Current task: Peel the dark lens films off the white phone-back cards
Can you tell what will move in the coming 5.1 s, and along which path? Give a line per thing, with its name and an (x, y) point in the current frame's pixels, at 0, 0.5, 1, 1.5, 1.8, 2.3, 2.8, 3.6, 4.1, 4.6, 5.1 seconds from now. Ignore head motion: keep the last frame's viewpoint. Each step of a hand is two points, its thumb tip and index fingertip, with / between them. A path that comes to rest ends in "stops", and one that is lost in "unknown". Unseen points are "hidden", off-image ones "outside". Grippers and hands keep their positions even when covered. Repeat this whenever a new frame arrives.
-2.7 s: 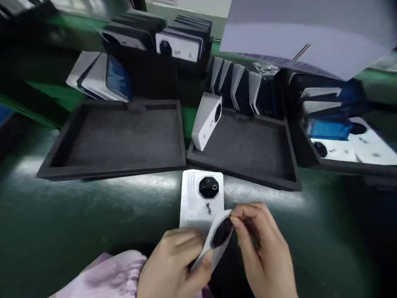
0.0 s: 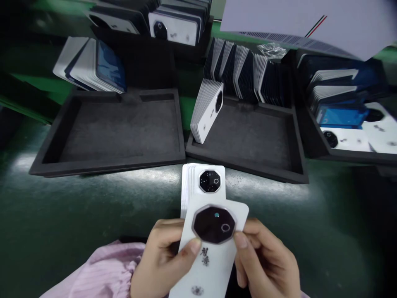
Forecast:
white phone-back card with dark octagonal lens: (207, 253) (206, 241) (215, 235) (213, 237) (213, 239) (215, 237) (219, 242) (217, 251) (219, 246) (218, 245) (219, 240)
left hand: (207, 234)/(188, 264) (200, 223)/(188, 254) (203, 241)/(210, 260) (213, 235)/(202, 267) (214, 236)/(202, 268) (214, 240)/(209, 265) (221, 246)/(217, 261) (221, 244)/(203, 276) (221, 247)/(208, 276) (220, 244)/(207, 273) (218, 245)/(211, 272)
right hand: (233, 229)/(227, 244) (227, 228)/(232, 204) (234, 223)/(237, 220) (232, 223)/(232, 223) (233, 223)/(234, 217) (237, 222)/(236, 225) (242, 227)/(238, 230) (237, 228)/(241, 223) (242, 225)/(243, 229) (239, 230)/(238, 232) (243, 226)/(238, 227)

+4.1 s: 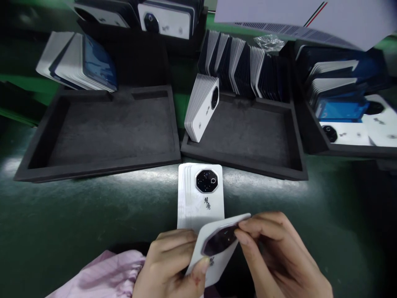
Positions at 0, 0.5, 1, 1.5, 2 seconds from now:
left hand: (217, 253)/(204, 282) (216, 250)/(203, 279) (214, 250)/(208, 277) (213, 245)/(211, 269) (213, 247)/(207, 271)
right hand: (240, 227)/(240, 232) (236, 233)/(235, 236) (240, 228)/(235, 230) (236, 235)/(231, 244) (238, 230)/(233, 227)

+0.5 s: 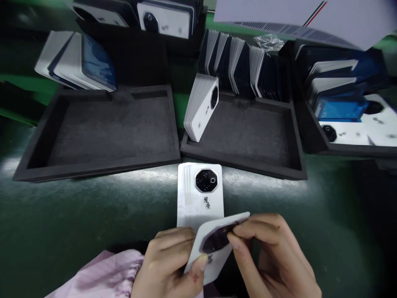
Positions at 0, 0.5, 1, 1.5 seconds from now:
left hand: (215, 249)/(202, 279) (213, 249)/(207, 276) (213, 245)/(211, 268) (212, 246)/(207, 271)
right hand: (236, 232)/(234, 235) (239, 228)/(234, 230) (235, 234)/(230, 243) (237, 230)/(233, 226)

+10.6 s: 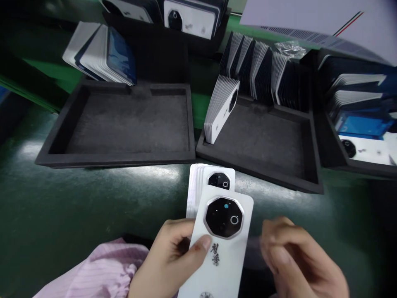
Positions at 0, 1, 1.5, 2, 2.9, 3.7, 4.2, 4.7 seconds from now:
white phone-back card with dark octagonal lens: (217, 252) (217, 254) (219, 253) (221, 253) (223, 257) (222, 255) (171, 215) (158, 214)
white phone-back card with dark octagonal lens: (217, 186) (217, 186) (217, 186) (217, 186) (217, 186) (217, 186) (217, 186) (230, 218)
left hand: (212, 233)/(197, 258) (216, 237)/(213, 259) (217, 236)/(217, 261) (215, 243)/(208, 266) (218, 242)/(211, 267) (220, 243)/(208, 267) (169, 202)/(172, 200) (151, 199)/(149, 186)

